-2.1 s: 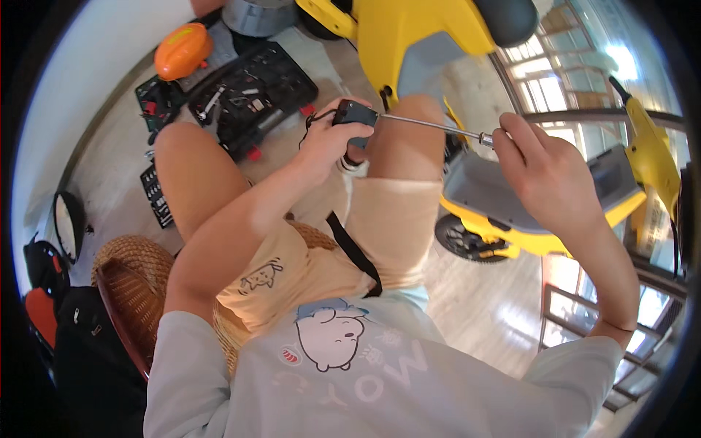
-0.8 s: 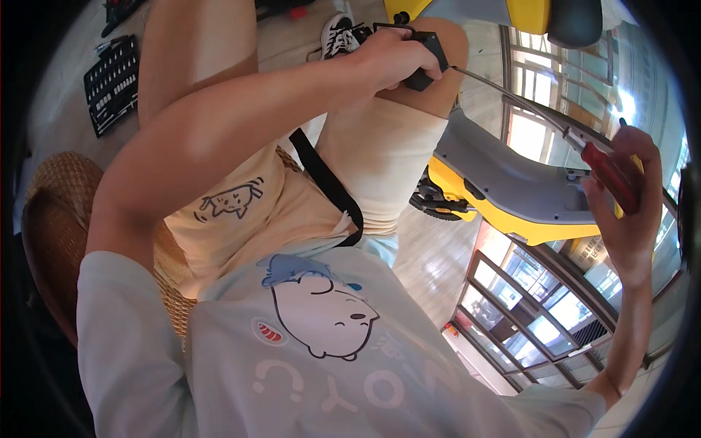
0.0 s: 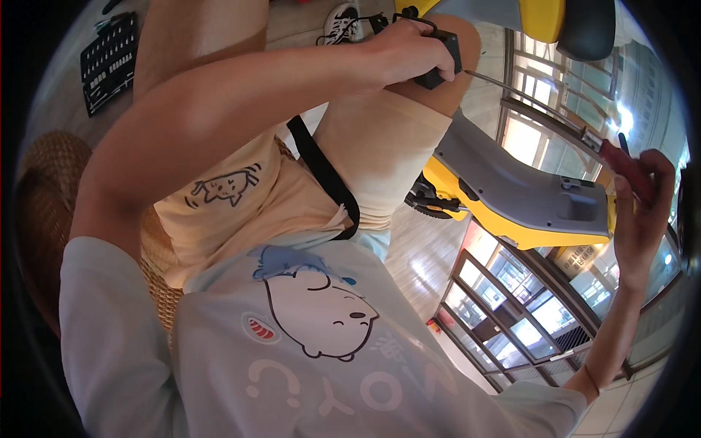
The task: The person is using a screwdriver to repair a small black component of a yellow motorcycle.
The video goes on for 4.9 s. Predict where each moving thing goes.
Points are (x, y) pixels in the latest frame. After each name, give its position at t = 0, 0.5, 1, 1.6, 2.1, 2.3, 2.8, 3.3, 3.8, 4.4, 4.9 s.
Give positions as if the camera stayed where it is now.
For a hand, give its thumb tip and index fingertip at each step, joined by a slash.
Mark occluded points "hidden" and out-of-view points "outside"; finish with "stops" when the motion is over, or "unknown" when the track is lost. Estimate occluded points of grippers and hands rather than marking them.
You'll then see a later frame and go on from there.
red-handled screwdriver: (576, 127) (573, 121) (572, 123) (568, 126) (569, 116) (570, 118) (564, 122) (566, 119) (569, 119) stops
right hand: (627, 174)/(643, 147) (627, 172)/(642, 143) (628, 174)/(645, 143) (615, 172)/(626, 152) (622, 162)/(634, 140) (621, 167)/(635, 141) (610, 174)/(623, 149) (617, 160)/(632, 144) (623, 152)/(635, 131) (630, 164)/(645, 152) (622, 164)/(642, 143)

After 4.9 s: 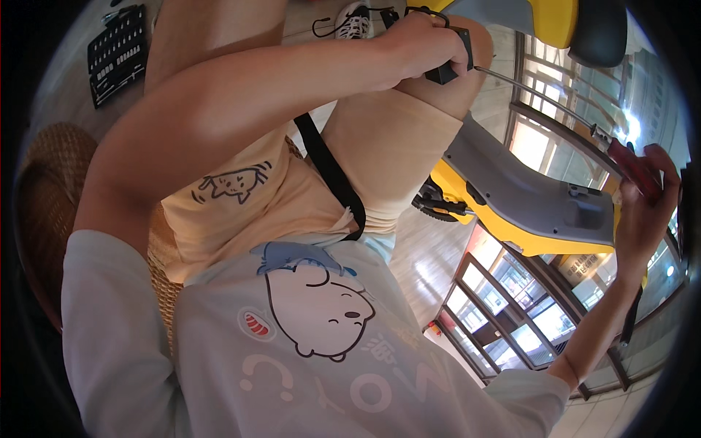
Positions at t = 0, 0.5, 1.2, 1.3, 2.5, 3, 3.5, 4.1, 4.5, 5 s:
red-handled screwdriver: (582, 123) (580, 125) (575, 129) (581, 131) (576, 132) (578, 130) (574, 126) (567, 132) (566, 132) (569, 140)
right hand: (632, 175)/(651, 155) (627, 175)/(639, 155) (614, 182)/(627, 159) (624, 183)/(639, 159) (621, 172)/(633, 151) (622, 182)/(632, 167) (623, 173)/(625, 163) (611, 178)/(616, 164) (605, 183)/(614, 166) (608, 184)/(620, 169)

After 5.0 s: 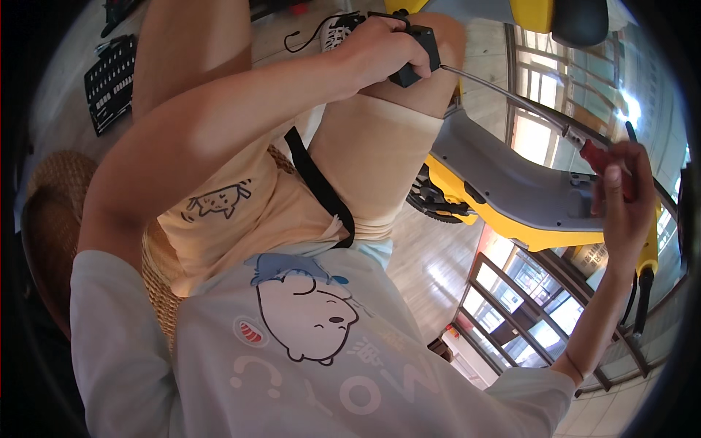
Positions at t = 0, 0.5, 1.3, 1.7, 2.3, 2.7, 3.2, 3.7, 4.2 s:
red-handled screwdriver: (555, 125) (555, 126) (553, 165) (526, 176) (492, 184) (493, 181) (494, 181) (501, 172) (500, 180)
small black box component with cable: (422, 50) (422, 49) (431, 60) (424, 67) (418, 71) (411, 69) (413, 69) stops
left hand: (427, 67)/(415, 58) (428, 68)/(417, 59) (431, 85)/(446, 68) (421, 93)/(442, 77) (412, 90)/(441, 73) (408, 85)/(438, 68) (416, 91)/(442, 68) (409, 82)/(438, 60) (423, 87)/(447, 61)
right hand: (602, 167)/(614, 149) (604, 173)/(614, 155) (580, 226)/(607, 210) (547, 229)/(568, 221) (506, 246)/(526, 229) (522, 226)/(521, 218) (510, 225)/(529, 208) (523, 215)/(526, 203) (513, 224)/(529, 210)

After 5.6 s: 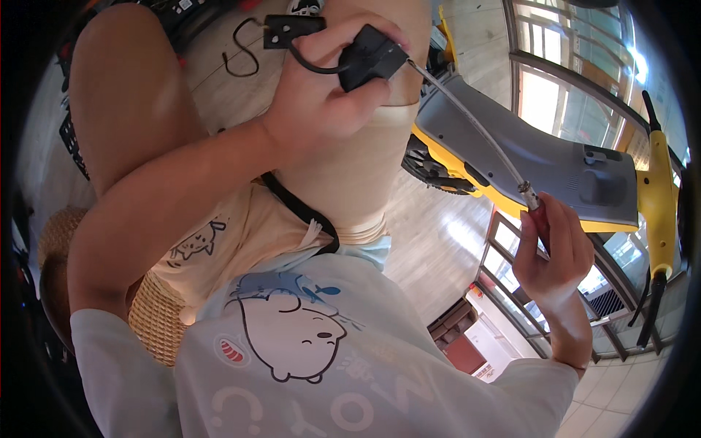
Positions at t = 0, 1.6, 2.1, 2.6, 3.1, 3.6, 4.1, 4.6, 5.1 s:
red-handled screwdriver: (513, 170) (519, 143) (508, 147) (463, 125) (411, 95) outside outside (482, 24) (379, 20)
small black box component with cable: (370, 58) (353, 39) (356, 28) (257, 13) (223, 17) outside hidden hidden outside
left hand: (381, 82)/(406, 45) (362, 66)/(383, 35) (363, 49)/(386, 15) (208, 64)/outside (174, 68)/outside outside unknown
right hand: (532, 213)/(545, 198) (554, 177)/(546, 167) (541, 178)/(532, 183) (439, 163)/(446, 158) (388, 143)/(400, 133) (273, 21)/(313, 14) outside/(368, 1) (420, 8)/(423, 27) (341, 20)/(342, 40)

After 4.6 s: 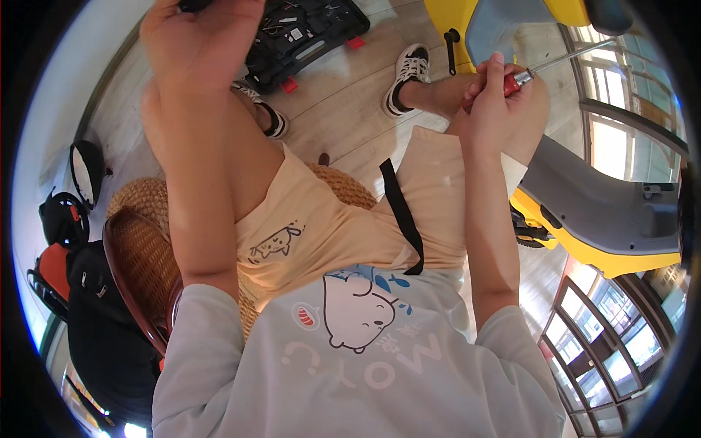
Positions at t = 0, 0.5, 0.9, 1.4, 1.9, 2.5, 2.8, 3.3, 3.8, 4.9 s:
red-handled screwdriver: (544, 66) (467, 65) (493, 65) (468, 68) (489, 85) (487, 112) (459, 94) (431, 81) (440, 48) (484, 57)
small black box component with cable: (195, 4) outside outside (459, 5) (487, 35) (496, 46) (472, 41) (454, 37) (422, 39) (442, 33)
right hand: (497, 54)/(501, 71) (437, 65)/(438, 82) (524, 20)/(488, 34) (477, 6)/(444, 14) (500, 32)/(470, 34) (500, 40)/(494, 53) (481, 33)/(459, 39) (476, 29)/(435, 35) (429, 39)/(426, 51) (450, 49)/(453, 68)

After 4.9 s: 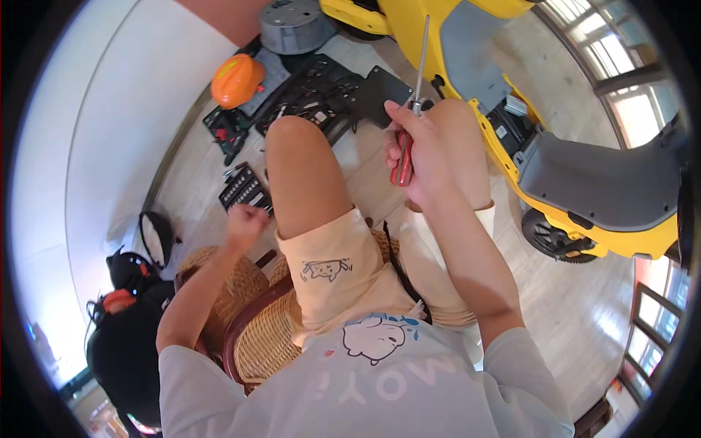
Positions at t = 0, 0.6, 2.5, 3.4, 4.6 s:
red-handled screwdriver: (418, 99) (327, 139) hidden (298, 157) (294, 161)
small black box component with cable: (379, 96) (291, 151) hidden (265, 169) (263, 174)
left hand: (265, 212)/(265, 220) (266, 194)/(276, 182) (275, 199)/(265, 186) (276, 200)/(267, 184) (271, 203)/(264, 198)
right hand: (387, 107)/(401, 118) (296, 158)/(313, 159) unknown

